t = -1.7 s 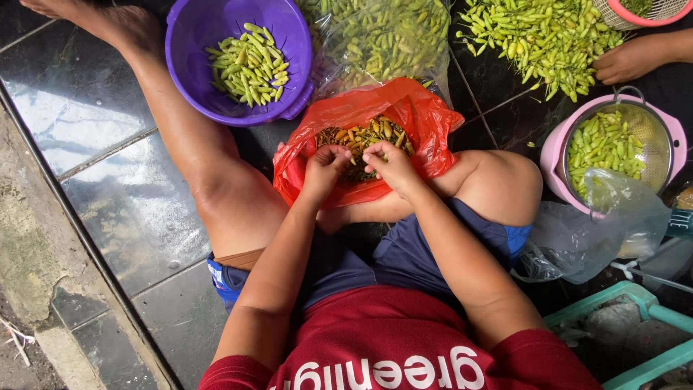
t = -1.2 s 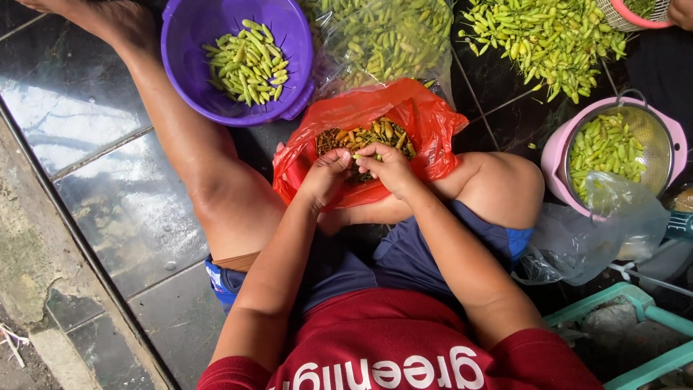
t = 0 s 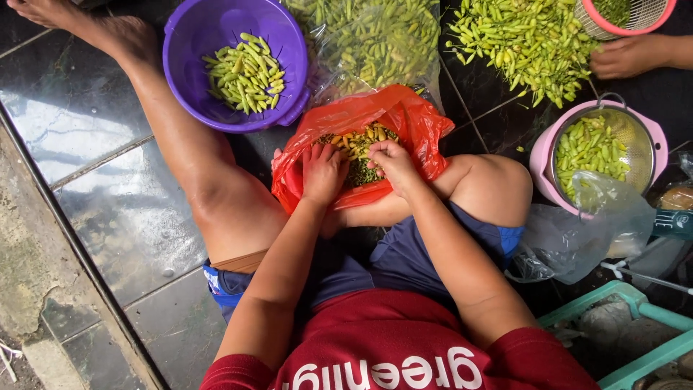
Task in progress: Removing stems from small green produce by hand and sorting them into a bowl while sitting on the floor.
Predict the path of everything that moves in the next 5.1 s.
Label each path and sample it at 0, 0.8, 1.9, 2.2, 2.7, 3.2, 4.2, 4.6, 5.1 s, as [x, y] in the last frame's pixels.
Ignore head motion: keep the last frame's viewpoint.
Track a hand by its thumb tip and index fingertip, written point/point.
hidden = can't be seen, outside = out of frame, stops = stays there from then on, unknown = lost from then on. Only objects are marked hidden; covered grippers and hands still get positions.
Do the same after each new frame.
handful of small green chilies: [372, 164] [366, 168] [359, 156] [363, 156] [365, 162] [374, 156] [369, 168] [367, 171] [363, 166]
left hand: [348, 164]/[343, 158] [358, 167]/[358, 165] [359, 161]/[352, 156] [350, 155]/[353, 160] [349, 158]/[351, 160] [356, 169]/[351, 165] [350, 162]/[339, 158] [353, 160]/[344, 157] [351, 162]/[351, 163]
right hand: [369, 153]/[369, 148] [363, 156]/[364, 155] [363, 150]/[363, 148] [364, 146]/[365, 146] [360, 145]/[363, 151] [371, 134]/[374, 141] [362, 151]/[366, 149] [361, 157]/[361, 150] [358, 158]/[356, 151]

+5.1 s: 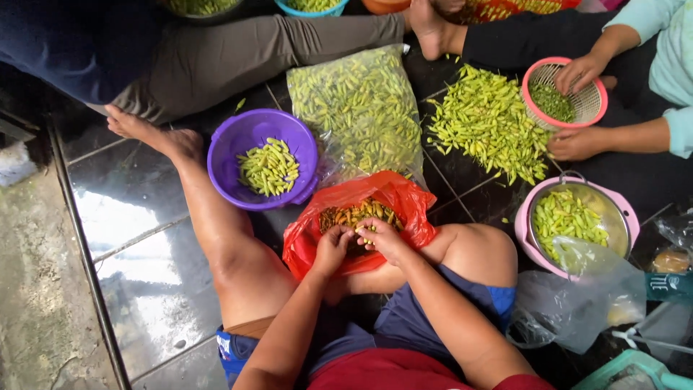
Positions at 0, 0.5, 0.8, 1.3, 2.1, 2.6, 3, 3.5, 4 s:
handful of small green chilies: [364, 237] [370, 235] [386, 226] [381, 234] [368, 230] [363, 234] [376, 233] [390, 228] [373, 236]
left hand: [353, 234]/[353, 235] [351, 234]/[352, 236] [344, 234]/[340, 233] [350, 203]/[344, 197] [350, 226]/[348, 229] [347, 230]/[348, 233] [345, 225]/[339, 226] [357, 231]/[356, 223] [337, 224]/[335, 227]
right hand: [359, 231]/[358, 225] [369, 220]/[369, 219] [384, 214]/[386, 213] [374, 221]/[376, 219] [355, 232]/[357, 225] [355, 240]/[354, 231] [369, 225]/[368, 218] [384, 212]/[385, 207] [366, 222]/[366, 221]

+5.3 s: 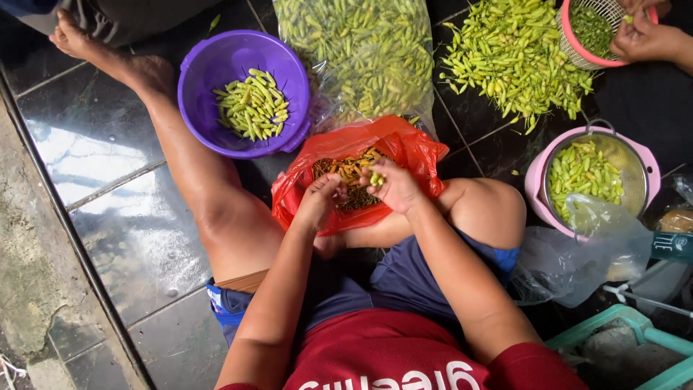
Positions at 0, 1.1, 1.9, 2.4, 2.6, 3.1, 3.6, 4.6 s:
handful of small green chilies: [376, 179] [365, 175] [374, 177] [361, 184] [356, 187] [355, 186] [377, 168] [368, 179]
left hand: [337, 177]/[340, 182] [356, 178]/[358, 185] [355, 185]/[354, 191] [343, 187]/[335, 188] [347, 184]/[340, 189] [340, 181]/[342, 188] [331, 170]/[334, 176] [353, 183]/[355, 189]
right hand: [373, 160]/[373, 162] [360, 168]/[360, 166] [368, 160]/[372, 164] [359, 187]/[362, 186] [356, 191]/[359, 184] [351, 192]/[352, 183] [362, 167]/[367, 162] [358, 171]/[359, 169]

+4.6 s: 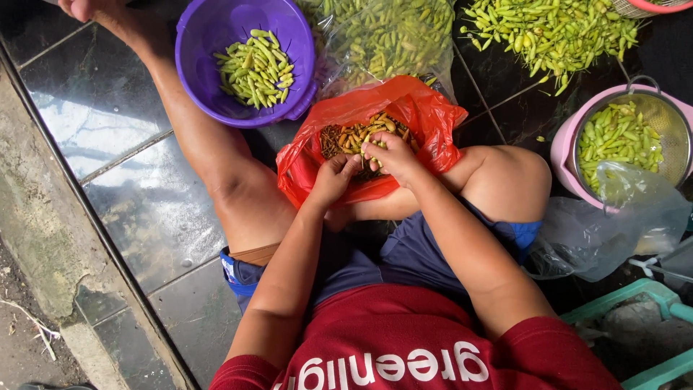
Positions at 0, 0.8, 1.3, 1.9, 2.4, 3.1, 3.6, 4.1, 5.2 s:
handful of small green chilies: [375, 154] [379, 154] [402, 139] [374, 159] [378, 158] [311, 105] hidden hidden hidden
left hand: [358, 159]/[361, 165] [366, 169]/[363, 174] [368, 142]/[355, 140] [362, 157]/[359, 157] [349, 149]/[349, 152] [346, 148]/[348, 149] [358, 162]/[354, 157] [350, 148]/[340, 140] [350, 156]/[353, 151]
right hand: [364, 146]/[365, 143] [375, 135]/[376, 140] [398, 113]/[396, 115] [364, 142]/[364, 143] [370, 140]/[371, 144] [311, 75]/[301, 83] [358, 128]/[348, 121] [372, 153]/[369, 148] [361, 156]/[359, 143]

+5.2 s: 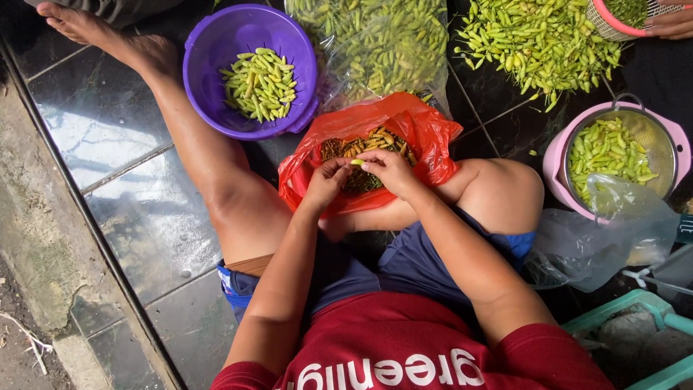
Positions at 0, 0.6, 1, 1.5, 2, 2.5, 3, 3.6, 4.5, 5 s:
handful of small green chilies: [357, 163] [359, 162] [370, 147] [363, 154] [356, 162] [348, 169] [350, 164] [351, 158] [359, 158] [364, 158]
left hand: [348, 167]/[351, 162] [354, 168]/[357, 173] [355, 169]/[357, 173] [356, 192]/[350, 191] [355, 188]/[350, 185] [343, 164]/[343, 168] [326, 157]/[327, 158] [350, 164]/[352, 163] [335, 166]/[333, 164] [350, 169]/[352, 169]
right hand: [358, 167]/[357, 154] [359, 157]/[358, 156] [373, 143]/[370, 146] [351, 164]/[356, 156] [348, 166]/[355, 162] [351, 176]/[349, 167] [361, 150]/[363, 148] [351, 157]/[351, 155] stops

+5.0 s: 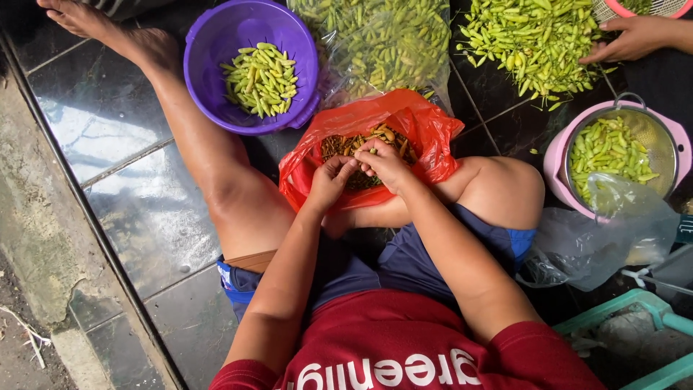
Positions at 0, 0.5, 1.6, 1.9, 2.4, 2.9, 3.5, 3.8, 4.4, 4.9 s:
handful of small green chilies: [368, 153] [364, 156] [378, 164] [377, 164] [365, 166] [373, 162] [384, 163] [361, 156] [363, 159] [366, 168]
left hand: [354, 164]/[356, 164] [345, 162]/[348, 160] [341, 169]/[337, 164] [341, 168]/[337, 162] [355, 168]/[343, 144] [353, 167]/[352, 165] [357, 161]/[349, 154] [361, 163]/[357, 158] [353, 165]/[352, 162] [353, 165]/[351, 163]
right hand: [357, 155]/[358, 151] [361, 149]/[362, 150] [371, 150]/[371, 145] [371, 151]/[369, 145] [355, 160]/[354, 159] [367, 147]/[367, 148] [376, 148]/[375, 143] [364, 155]/[362, 152] stops

